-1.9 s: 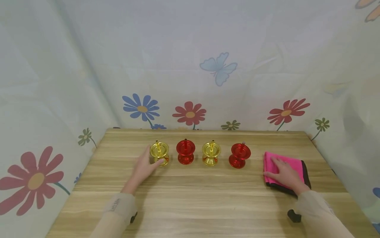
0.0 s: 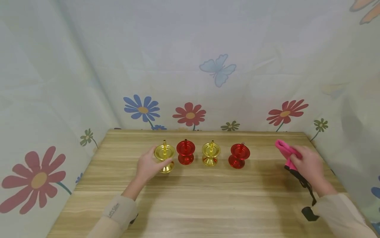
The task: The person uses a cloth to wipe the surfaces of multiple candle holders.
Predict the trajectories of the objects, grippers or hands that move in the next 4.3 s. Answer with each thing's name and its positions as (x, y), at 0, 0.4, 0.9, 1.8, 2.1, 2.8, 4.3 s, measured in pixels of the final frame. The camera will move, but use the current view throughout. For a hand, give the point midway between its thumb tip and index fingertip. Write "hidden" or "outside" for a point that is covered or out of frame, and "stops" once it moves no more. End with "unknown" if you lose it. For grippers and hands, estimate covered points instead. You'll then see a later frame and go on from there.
gold candle holder: (165, 157) (175, 160) (188, 166) (203, 178) (203, 178) (206, 179) (203, 178)
pink cloth with black trim: (290, 159) (275, 163) (250, 170) (224, 178) (224, 178) (227, 189) (228, 200)
left hand: (163, 152) (174, 157) (186, 165) (202, 171) (203, 171) (207, 172) (211, 176)
right hand: (284, 150) (269, 148) (243, 152) (213, 169) (211, 176) (209, 173) (214, 174)

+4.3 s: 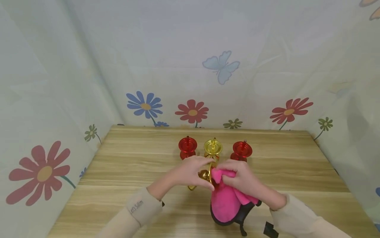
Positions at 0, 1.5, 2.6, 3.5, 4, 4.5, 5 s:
gold candle holder: (204, 175) (206, 175) (203, 175) (206, 172) (208, 173) (204, 169) (208, 168)
pink cloth with black trim: (229, 197) (228, 194) (229, 196) (230, 194) (229, 192) (237, 179) (226, 183)
left hand: (212, 173) (211, 172) (210, 168) (211, 167) (213, 171) (206, 166) (212, 163)
right hand: (214, 171) (213, 171) (214, 171) (216, 168) (216, 165) (228, 154) (216, 163)

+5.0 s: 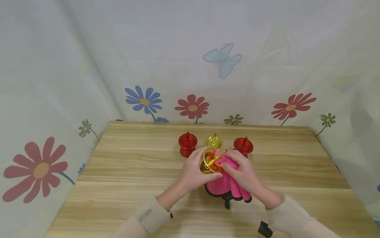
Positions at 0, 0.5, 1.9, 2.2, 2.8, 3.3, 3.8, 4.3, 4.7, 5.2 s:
gold candle holder: (208, 164) (209, 164) (209, 166) (208, 165) (209, 167) (208, 171) (209, 165) (209, 175) (211, 166) (208, 168)
pink cloth with black trim: (226, 179) (225, 181) (225, 186) (224, 186) (224, 186) (226, 189) (226, 186) (229, 189) (228, 183) (227, 187)

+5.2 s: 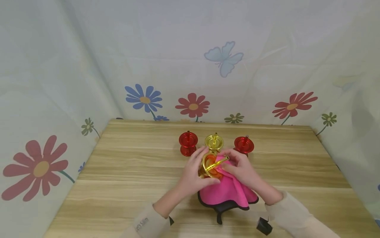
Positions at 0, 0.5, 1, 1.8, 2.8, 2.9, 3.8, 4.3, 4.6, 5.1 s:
gold candle holder: (209, 168) (209, 175) (200, 167) (199, 159) (206, 164) (206, 163) (209, 161) (209, 159) (210, 163) (209, 159)
pink cloth with black trim: (228, 186) (231, 184) (229, 164) (216, 169) (218, 173) (219, 174) (223, 173) (224, 169) (222, 173) (224, 170)
left hand: (211, 162) (211, 169) (199, 158) (194, 148) (202, 151) (203, 150) (199, 145) (201, 148) stops
right hand: (215, 159) (213, 160) (227, 145) (214, 165) (208, 164) (209, 164) (218, 163) (217, 161) stops

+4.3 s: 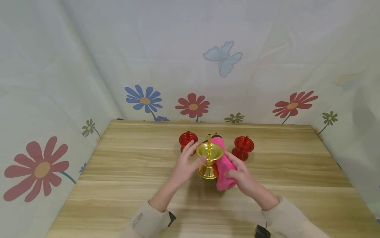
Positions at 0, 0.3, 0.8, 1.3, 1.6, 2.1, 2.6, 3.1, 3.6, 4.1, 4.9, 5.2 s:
gold candle holder: (209, 159) (210, 163) (209, 159) (211, 165) (210, 160) (211, 169) (212, 161) (208, 161) (208, 176) (188, 163) (163, 141) (161, 142)
pink cloth with black trim: (224, 169) (222, 173) (223, 170) (225, 175) (224, 170) (226, 176) (225, 171) (223, 170) (226, 181) (221, 178) (223, 177) (223, 177)
left hand: (200, 148) (201, 148) (200, 150) (203, 150) (200, 149) (207, 157) (201, 153) (203, 156) (207, 171) (183, 157) (159, 138) (158, 138)
right hand: (217, 161) (215, 160) (216, 159) (217, 160) (217, 158) (215, 162) (218, 157) (216, 159) (215, 167) (219, 166) (225, 165) (225, 165)

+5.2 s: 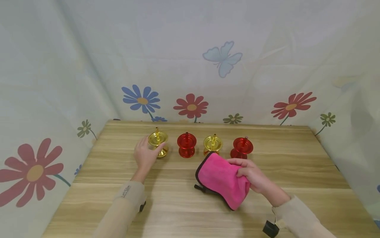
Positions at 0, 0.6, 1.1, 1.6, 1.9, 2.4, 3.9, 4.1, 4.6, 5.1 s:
red candle holder: (186, 145) (186, 145) (186, 145) (186, 145) (187, 144) (187, 146) (206, 175) (206, 175) (204, 176) (202, 180)
left hand: (156, 139) (151, 141) (171, 136) (180, 140) (183, 141) (185, 141) (204, 170) (204, 169) (202, 169) (200, 175)
right hand: (225, 167) (224, 168) (226, 166) (229, 165) (230, 165) (232, 162) (224, 171) (222, 170) (214, 170) (207, 172)

